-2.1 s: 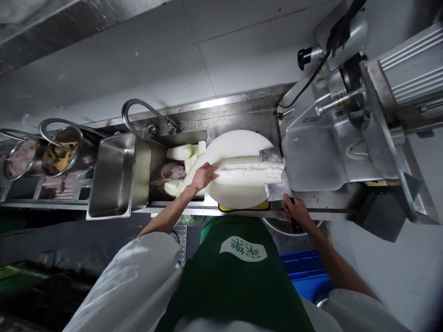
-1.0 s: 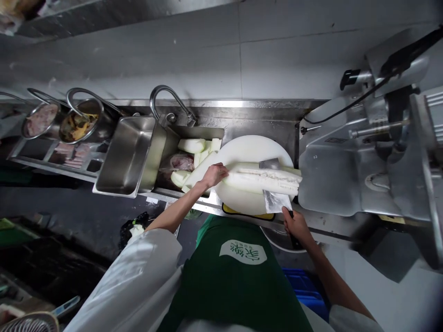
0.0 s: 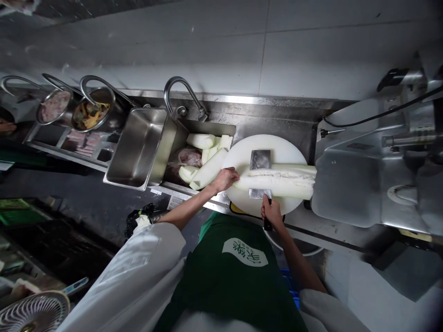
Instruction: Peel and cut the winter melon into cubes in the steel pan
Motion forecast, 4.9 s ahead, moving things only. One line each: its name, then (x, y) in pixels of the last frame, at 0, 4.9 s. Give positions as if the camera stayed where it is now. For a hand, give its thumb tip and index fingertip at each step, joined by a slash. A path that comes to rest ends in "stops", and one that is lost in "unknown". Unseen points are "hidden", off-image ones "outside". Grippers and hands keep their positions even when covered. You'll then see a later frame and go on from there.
left hand: (238, 178)/(239, 181) (249, 182)/(242, 168)

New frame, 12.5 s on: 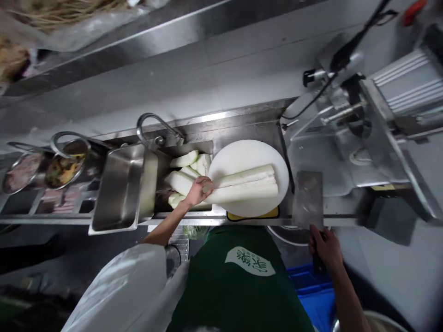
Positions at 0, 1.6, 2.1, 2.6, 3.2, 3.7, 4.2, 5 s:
steel cleaver with black handle: (309, 205) hidden (301, 191) (263, 170) (260, 165) (257, 170) (256, 197) (286, 250)
left hand: (213, 188)/(214, 186) (238, 202)/(231, 178) unknown

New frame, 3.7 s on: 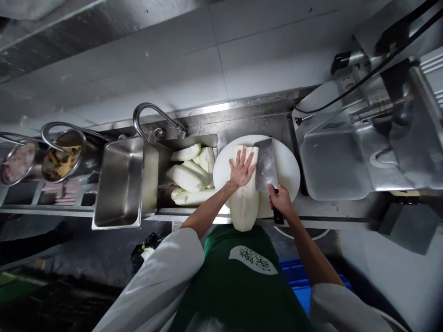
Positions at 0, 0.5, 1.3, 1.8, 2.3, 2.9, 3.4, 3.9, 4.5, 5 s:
steel cleaver with black handle: (267, 170) (265, 200) (296, 257) (317, 275) (289, 223) (261, 166) (260, 162) (261, 163) (263, 176) (266, 197)
long peeled winter melon wedge: (244, 188) (244, 187) (244, 187) (237, 189) (238, 184) (239, 177) (239, 176) stops
left hand: (254, 166)/(253, 152) (255, 166)/(252, 152) (254, 182)/(261, 176) (228, 180)/(231, 163) unknown
right hand: (267, 184)/(272, 190) (268, 217)/(272, 223) (305, 298)/(310, 306) (314, 302)/(312, 319) (287, 239)/(292, 249) (264, 178)/(272, 181) (265, 174)/(272, 177) (266, 176)/(274, 178) (269, 188)/(277, 189) (273, 213)/(280, 215)

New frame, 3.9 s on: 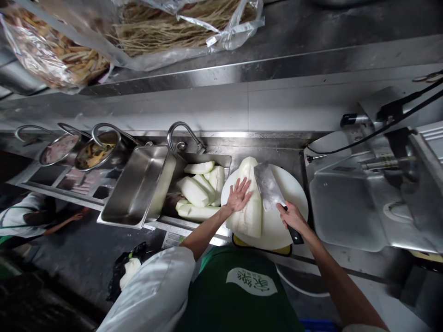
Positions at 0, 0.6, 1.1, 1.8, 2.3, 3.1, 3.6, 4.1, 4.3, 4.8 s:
steel cleaver with black handle: (270, 191) (271, 204) (271, 226) (262, 236) (253, 245) (247, 241) (255, 260) (252, 245) (249, 263) (276, 237)
left hand: (251, 193)/(250, 180) (249, 200)/(248, 186) (247, 200)/(248, 188) (247, 200)/(248, 189) (245, 198)/(247, 188) (238, 226)/(252, 224) (238, 225)/(239, 223) (238, 222)/(243, 215) (237, 221)/(242, 214) (244, 213)/(244, 207)
right hand: (274, 204)/(281, 208) (275, 217)/(283, 220) (277, 244)/(284, 248) (261, 258)/(267, 267) (249, 265)/(253, 274) (241, 267)/(242, 274) (254, 291)/(258, 301) (250, 271)/(255, 281) (251, 293)/(255, 302) (274, 261)/(281, 271)

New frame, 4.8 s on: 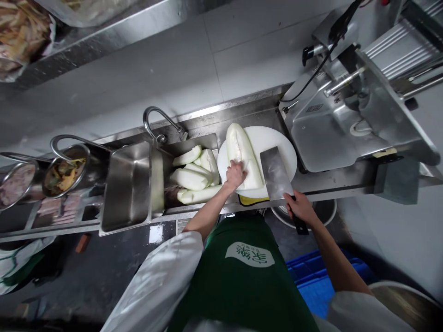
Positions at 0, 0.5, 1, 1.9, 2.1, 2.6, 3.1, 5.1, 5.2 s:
steel cleaver with black handle: (277, 176) (269, 172) (262, 168) (274, 172) (270, 163) (264, 154) (263, 148) (260, 157) (261, 158)
left hand: (244, 172)/(242, 168) (240, 171)/(239, 173) (240, 171)/(239, 173) (241, 169)/(234, 163) (242, 168)/(232, 157) (236, 166)/(231, 159) stops
right hand: (281, 194)/(288, 200) (276, 186)/(281, 190) (270, 182)/(277, 186) (281, 189)/(290, 195) (275, 176)/(283, 182) (272, 166)/(277, 171) (271, 160)/(278, 166) (268, 167)/(276, 171) (268, 169)/(276, 173)

